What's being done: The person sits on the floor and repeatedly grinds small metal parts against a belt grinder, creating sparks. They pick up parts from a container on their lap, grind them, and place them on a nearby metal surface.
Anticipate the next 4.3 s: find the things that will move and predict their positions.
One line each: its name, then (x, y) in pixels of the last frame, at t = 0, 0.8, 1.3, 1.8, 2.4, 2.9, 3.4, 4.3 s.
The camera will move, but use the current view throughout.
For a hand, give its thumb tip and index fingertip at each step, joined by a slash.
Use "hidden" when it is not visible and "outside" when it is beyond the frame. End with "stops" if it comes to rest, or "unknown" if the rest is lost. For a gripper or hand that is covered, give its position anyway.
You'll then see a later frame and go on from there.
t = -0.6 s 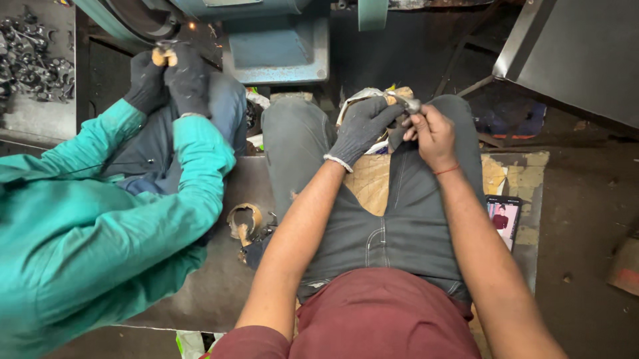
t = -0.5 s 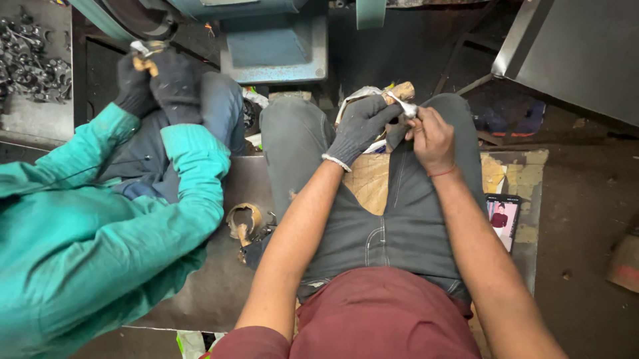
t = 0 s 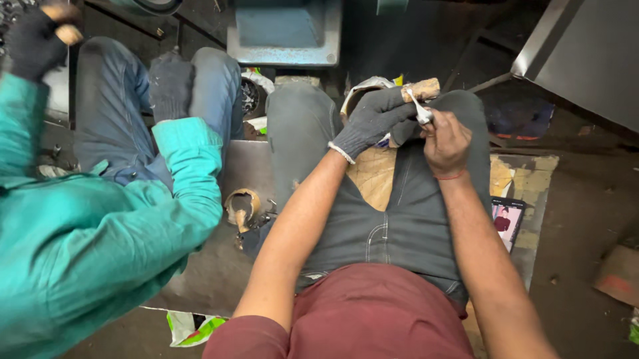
small forked metal part: (420, 109) (383, 48) (390, 39) (422, 91) (413, 188) (417, 173) (414, 183) (404, 200)
left hand: (412, 110)/(419, 101) (384, 43)/(377, 52) (389, 36)/(391, 45) (409, 97)/(412, 94) (402, 188)/(415, 172) (396, 194)/(405, 181) (384, 197)/(397, 189) (386, 214)/(395, 202)
right hand: (426, 117)/(429, 109) (392, 55)/(384, 65) (400, 46)/(393, 56) (426, 106)/(420, 107) (412, 203)/(416, 196) (444, 177)/(422, 187) (436, 192)/(417, 198) (422, 208)/(406, 203)

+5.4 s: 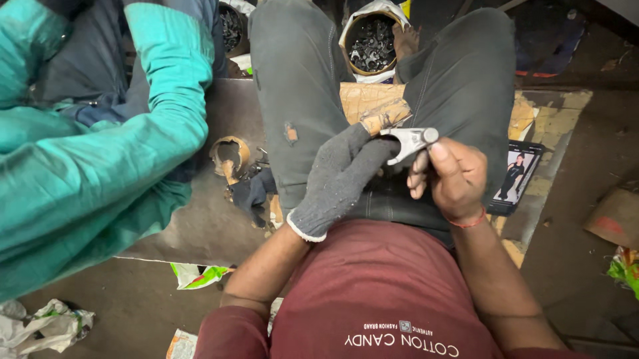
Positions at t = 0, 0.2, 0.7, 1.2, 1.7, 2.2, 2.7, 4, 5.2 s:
small forked metal part: (411, 141) (411, 139) (397, 149) (410, 99) outside outside outside outside (444, 180)
left hand: (387, 146)/(398, 111) (392, 151)/(401, 109) (382, 153)/(389, 134) (396, 106)/(398, 95) outside outside outside outside (443, 175)/(469, 149)
right hand: (440, 145)/(420, 167) (438, 140)/(420, 167) (427, 167)/(440, 151) (424, 111)/(425, 94) outside outside outside outside (417, 188)/(454, 204)

